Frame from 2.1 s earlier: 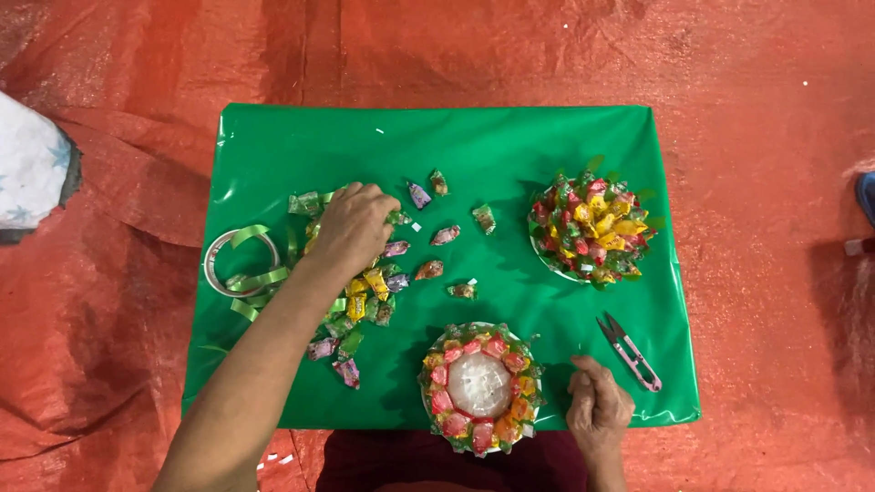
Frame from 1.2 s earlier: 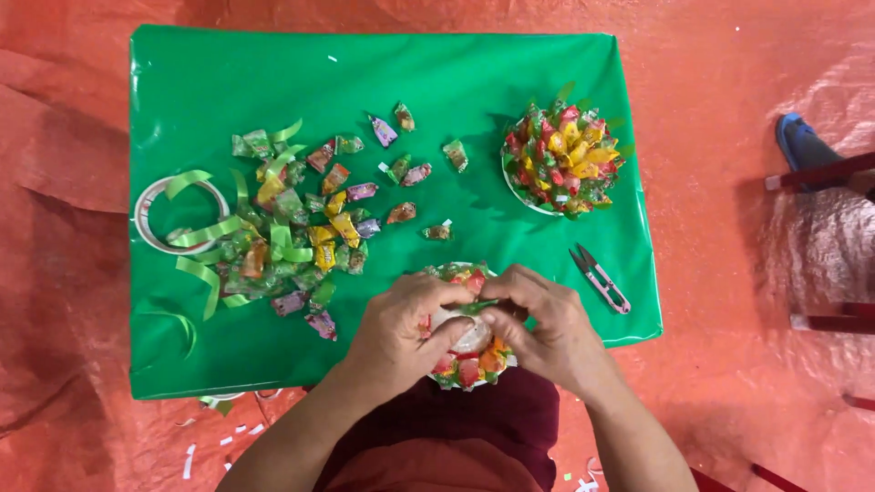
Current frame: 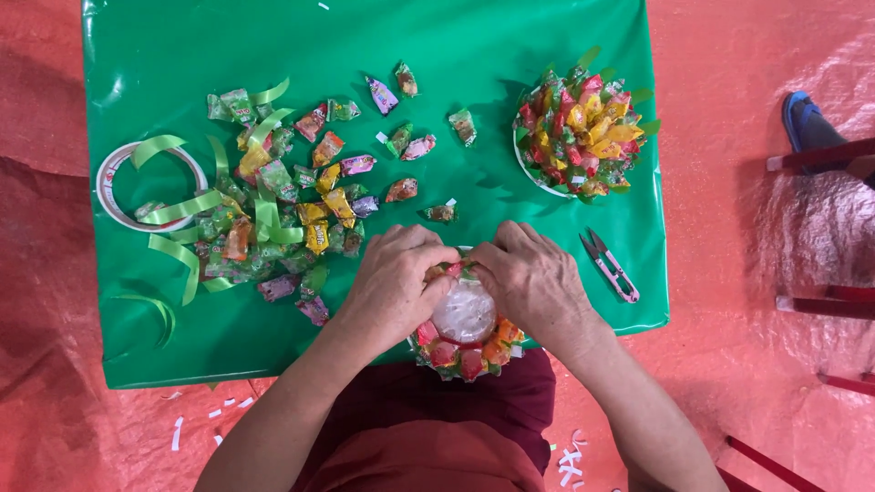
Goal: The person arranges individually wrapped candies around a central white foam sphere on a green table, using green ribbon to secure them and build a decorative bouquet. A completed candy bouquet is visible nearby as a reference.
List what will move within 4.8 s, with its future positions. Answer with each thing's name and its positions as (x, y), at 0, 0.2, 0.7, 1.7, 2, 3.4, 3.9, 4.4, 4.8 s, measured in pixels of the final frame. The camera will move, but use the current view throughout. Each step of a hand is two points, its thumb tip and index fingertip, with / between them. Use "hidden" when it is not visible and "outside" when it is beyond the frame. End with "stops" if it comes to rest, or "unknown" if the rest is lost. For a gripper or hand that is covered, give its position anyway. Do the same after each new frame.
green wrapped candy: hidden hidden hidden hidden hidden hidden (253, 177) (429, 315) (482, 324)
left hand: (448, 280)/(458, 263) (445, 277)/(455, 258) (454, 277)/(457, 260) (456, 270)/(456, 262) (451, 268)/(455, 257) (285, 205)/(280, 180) (273, 196)/(256, 164) (424, 332)/(433, 295) (485, 342)/(484, 300)
right hand: (473, 269)/(486, 267) (475, 271)/(485, 263) (473, 276)/(480, 265) (473, 278)/(472, 273) (487, 279)/(476, 259) (487, 276)/(490, 268) (476, 280)/(476, 258) (495, 286)/(488, 268) (502, 326)/(501, 318)

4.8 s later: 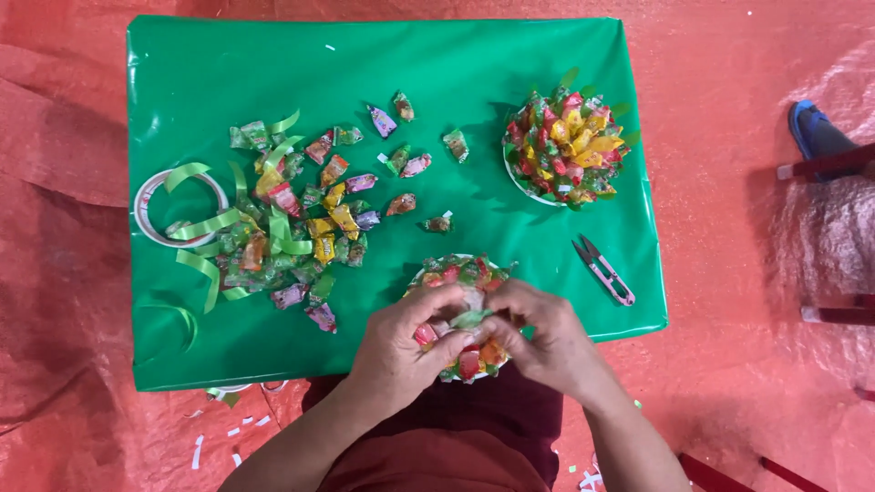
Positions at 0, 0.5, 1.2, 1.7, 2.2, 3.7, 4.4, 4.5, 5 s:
green wrapped candy: (469, 320) (493, 281) (490, 280) (494, 284) (494, 284) (494, 284) (494, 284) (494, 284) hidden
green wrapped candy: hidden hidden hidden hidden hidden (463, 353) (476, 320) (471, 302) (426, 266)
left hand: (471, 336)/(467, 295) (452, 290)/(464, 267) (456, 292)/(467, 266) (363, 269)/(368, 246) (270, 259)/(269, 250) (460, 359)/(455, 336) (444, 280)/(456, 268) (435, 278)/(445, 266) (423, 294)/(428, 266)
right hand: (487, 320)/(487, 314) (500, 292)/(514, 295) (502, 294)/(512, 298) (543, 286)/(545, 281) (588, 306)/(584, 293) (484, 357)/(481, 343) (487, 320)/(493, 314) (478, 304)/(488, 297) (444, 265)/(455, 288)

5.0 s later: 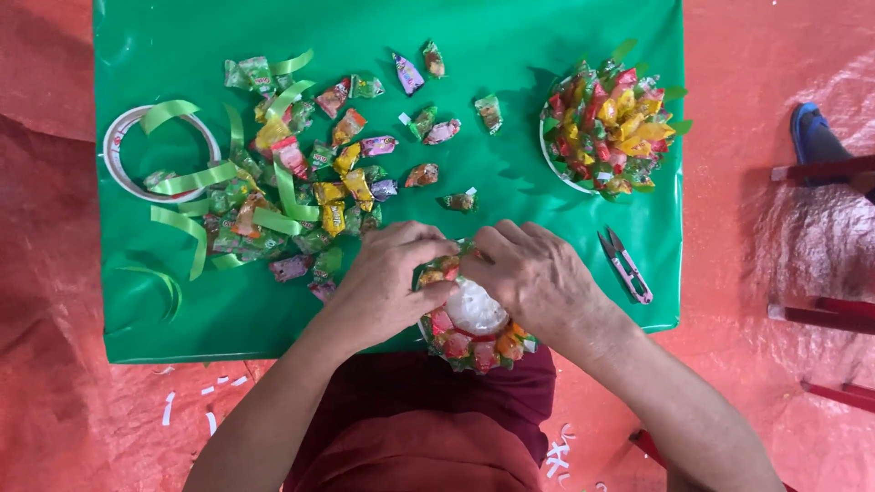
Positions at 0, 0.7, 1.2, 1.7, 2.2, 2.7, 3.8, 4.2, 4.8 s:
green wrapped candy: hidden hidden hidden hidden hidden hidden (597, 346) (538, 397) (555, 317)
left hand: (451, 281)/(458, 251) (452, 273)/(454, 255) (379, 233)/(387, 216) (306, 250)/(304, 239) (312, 247)/(306, 250) (305, 230)/(300, 230) (475, 287)/(484, 256) (486, 224)/(471, 208) (437, 250)/(429, 227)
right hand: (479, 252)/(490, 280) (467, 249)/(483, 267) (523, 273)/(523, 259) (626, 321)/(619, 303) (601, 318)/(589, 307) (580, 304)/(570, 291) (616, 352)/(605, 352) (560, 395)/(543, 391) (576, 316)/(571, 321)

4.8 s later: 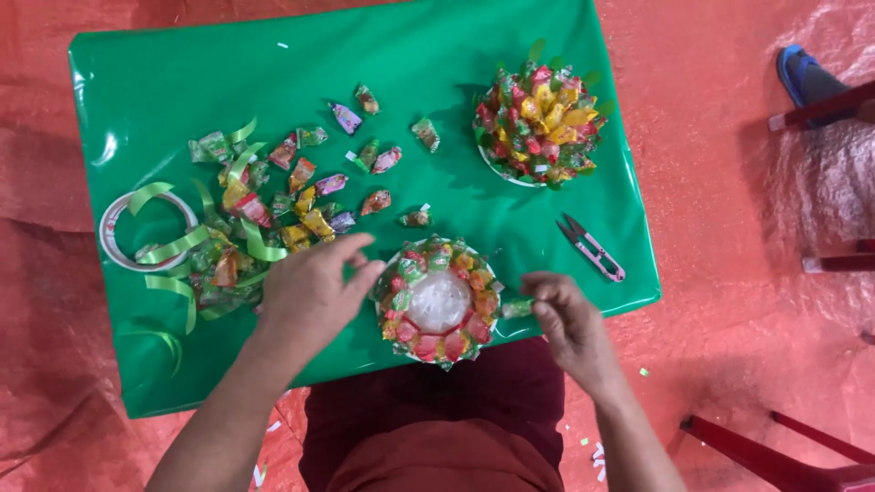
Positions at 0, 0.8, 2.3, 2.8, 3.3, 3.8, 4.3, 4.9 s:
green wrapped candy: (515, 309) (469, 269) (457, 260) (460, 261) (458, 258) hidden hidden hidden
green wrapped candy: (294, 291) (294, 291) (294, 291) (294, 291) (294, 291) (294, 291) (294, 291) (382, 317)
left hand: (383, 266)/(379, 246) (461, 259)/(464, 260) (442, 268)/(453, 249) (444, 266)/(452, 253) (445, 265)/(452, 251) (426, 260)/(430, 242) (279, 231)/(283, 206) (313, 273)/(309, 253)
right hand: (534, 304)/(532, 309) (475, 273)/(480, 276) (463, 286)/(474, 264) (471, 272)/(473, 269) (465, 275)/(468, 272) (472, 286)/(473, 258) (464, 266)/(465, 261) (491, 289)/(491, 264)

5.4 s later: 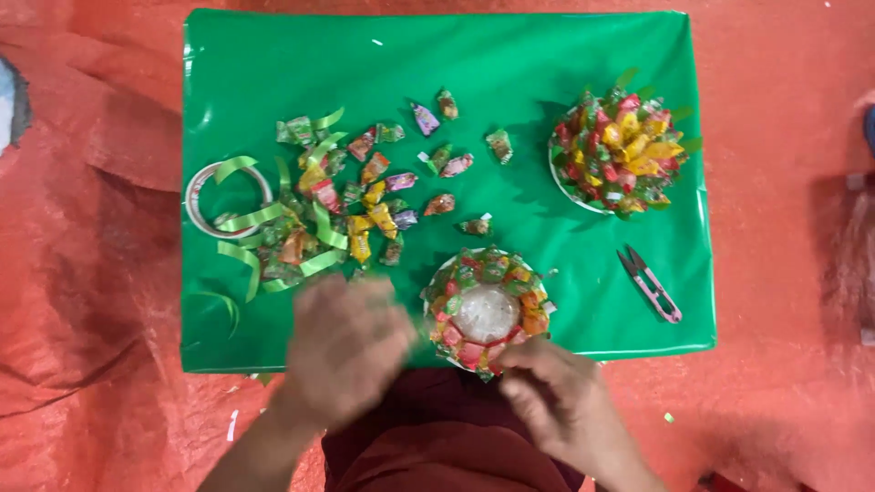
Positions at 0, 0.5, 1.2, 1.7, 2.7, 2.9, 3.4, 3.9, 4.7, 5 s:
green wrapped candy: (521, 361) (601, 401) (582, 348) hidden hidden hidden hidden hidden hidden hidden
green wrapped candy: hidden hidden hidden hidden hidden hidden hidden hidden (405, 314) (477, 361)
left hand: (402, 347)/(406, 327) (422, 296)/(430, 265) (431, 273)/(427, 255) (471, 281)/(479, 252) (490, 272)/(497, 244) (488, 275)/(497, 248) (471, 264)/(485, 238) (337, 303)/(336, 292) (404, 324)/(404, 305) (468, 367)/(466, 352)
right hand: (509, 385)/(497, 369) (618, 407)/(592, 400) (594, 349)/(581, 349) (529, 294)/(536, 291) (516, 288)/(522, 278) (527, 282)/(533, 276) (520, 281)/(526, 273) (620, 329)/(622, 313) (524, 383)/(511, 375) (496, 374)/(492, 362)

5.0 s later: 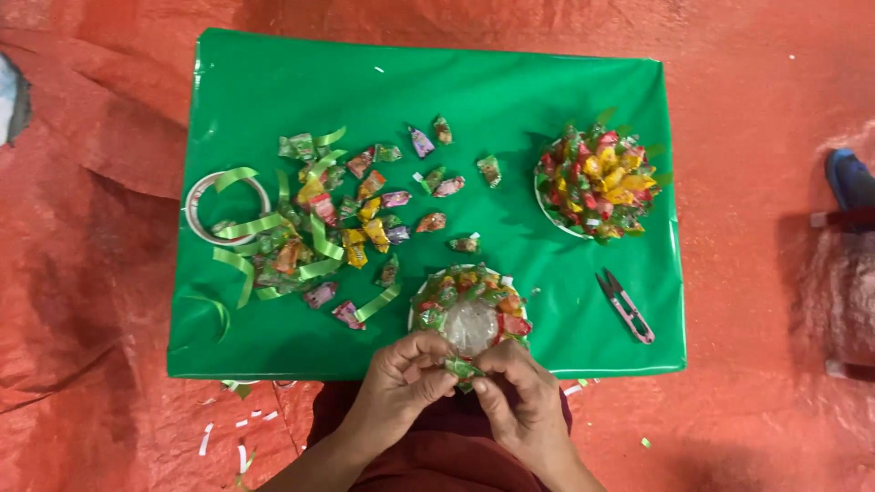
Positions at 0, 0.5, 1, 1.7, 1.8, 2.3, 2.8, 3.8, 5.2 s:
green wrapped candy: (462, 369) (561, 374) (558, 348) (505, 297) (502, 297) (502, 297) hidden hidden hidden
short green ribbon strip: (379, 302) (394, 264) (416, 269) stops
left hand: (453, 376)/(451, 361) (386, 298)/(396, 271) (400, 319)/(407, 287) (403, 334)/(406, 300) (402, 333)/(405, 300) (372, 335)/(378, 301) (292, 309)/(290, 294) (304, 254)/(295, 231) (491, 394)/(480, 387)
right hand: (479, 381)/(476, 371) (579, 378)/(567, 377) (570, 356)/(560, 356) (511, 294)/(518, 298) (508, 293)/(516, 297) (521, 301)/(526, 291) (557, 322)/(553, 310) (582, 355)/(576, 339) (503, 400)/(496, 389)

